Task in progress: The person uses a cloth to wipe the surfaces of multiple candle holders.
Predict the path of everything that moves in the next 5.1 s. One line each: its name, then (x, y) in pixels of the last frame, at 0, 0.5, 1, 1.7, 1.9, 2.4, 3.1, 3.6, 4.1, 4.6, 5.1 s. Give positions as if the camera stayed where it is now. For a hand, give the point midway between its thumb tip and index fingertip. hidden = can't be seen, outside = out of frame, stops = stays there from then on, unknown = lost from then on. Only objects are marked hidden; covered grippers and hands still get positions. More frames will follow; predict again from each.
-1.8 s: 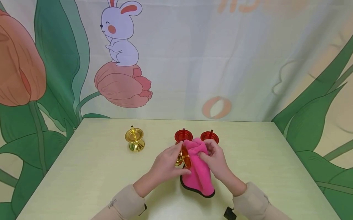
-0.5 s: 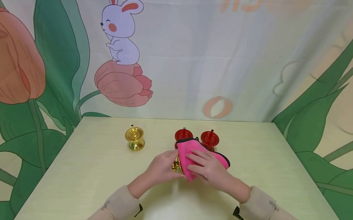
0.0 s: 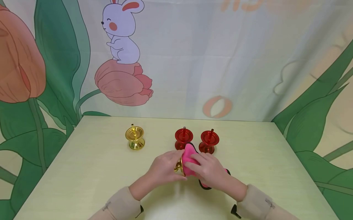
gold candle holder: (179, 166) (179, 163) (183, 167) (179, 167) (180, 168) (176, 168) (176, 167) (170, 160) (176, 163) (177, 164) (179, 169)
pink cloth with black trim: (194, 164) (194, 163) (194, 166) (193, 166) (193, 166) (192, 165) (194, 167) (209, 172) (203, 179) (198, 182) (201, 182)
left hand: (185, 160) (185, 159) (187, 160) (185, 162) (185, 162) (185, 164) (182, 162) (177, 156) (185, 159) (185, 159) (186, 163)
right hand: (187, 163) (188, 159) (186, 160) (186, 162) (186, 162) (187, 165) (188, 161) (200, 148) (192, 152) (187, 156) (188, 155)

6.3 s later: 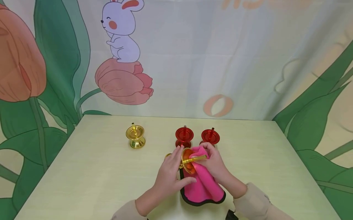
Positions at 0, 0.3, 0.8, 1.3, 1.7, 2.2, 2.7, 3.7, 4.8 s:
gold candle holder: (183, 163) (182, 164) (181, 164) (183, 164) (180, 168) (185, 160) (181, 172) (176, 157) (176, 155)
pink cloth with black trim: (202, 180) (202, 182) (205, 181) (202, 182) (205, 181) (201, 179) (206, 181) (194, 161) (191, 169)
left hand: (189, 157) (190, 158) (187, 154) (190, 159) (187, 158) (188, 157) (189, 162) (174, 144) (173, 145)

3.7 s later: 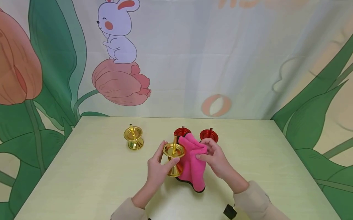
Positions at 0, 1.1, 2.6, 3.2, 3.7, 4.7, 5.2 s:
gold candle holder: (174, 158) (174, 156) (177, 158) (179, 158) (179, 157) (180, 169) (166, 152)
pink cloth with black trim: (192, 162) (190, 170) (193, 173) (195, 170) (196, 170) (199, 181) (201, 175)
left hand: (172, 145) (171, 146) (175, 146) (174, 147) (176, 147) (178, 154) (164, 141)
right hand: (197, 146) (189, 151) (193, 151) (195, 150) (192, 154) (194, 155) (199, 154)

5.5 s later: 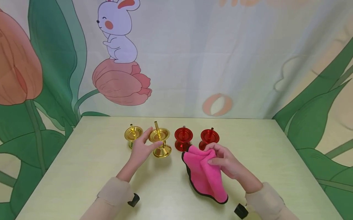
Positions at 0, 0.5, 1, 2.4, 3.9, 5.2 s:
red candle holder: (184, 138) (184, 138) (184, 138) (184, 138) (186, 141) (186, 165)
pink cloth with black trim: (205, 173) (206, 173) (208, 172) (213, 171) (216, 170) (206, 154)
left hand: (159, 132) (160, 131) (160, 132) (184, 128) (185, 135) (191, 152)
right hand: (204, 153) (205, 152) (207, 152) (211, 152) (216, 149) (211, 146)

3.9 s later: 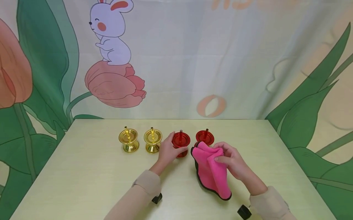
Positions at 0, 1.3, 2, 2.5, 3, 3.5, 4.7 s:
red candle holder: (181, 143) (182, 167) (178, 170) (181, 166) (185, 164) (182, 161) (180, 163)
pink cloth with black trim: (211, 170) (201, 155) (191, 161) (194, 162) (196, 168) (197, 166) (201, 162)
left hand: (180, 136) (186, 153) (185, 158) (187, 152) (188, 153) (187, 152) (187, 158)
right hand: (211, 150) (205, 147) (201, 153) (196, 147) (198, 148) (201, 147) (192, 163)

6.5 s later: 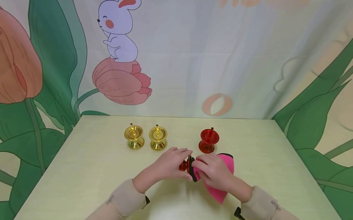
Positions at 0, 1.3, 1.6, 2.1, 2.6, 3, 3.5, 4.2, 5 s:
red candle holder: (184, 166) (186, 164) (179, 166) (181, 166) (176, 170) (179, 169) (173, 164) (179, 160) (180, 163)
pink cloth with black trim: (215, 177) (212, 178) (213, 175) (212, 178) (212, 175) (210, 181) (211, 177) (201, 178) (195, 180)
left hand: (191, 161) (191, 158) (187, 160) (187, 164) (186, 168) (186, 167) (181, 160) (186, 155) (188, 158)
right hand: (194, 161) (193, 159) (190, 162) (190, 162) (188, 166) (188, 164) (199, 155) (195, 153) (193, 156)

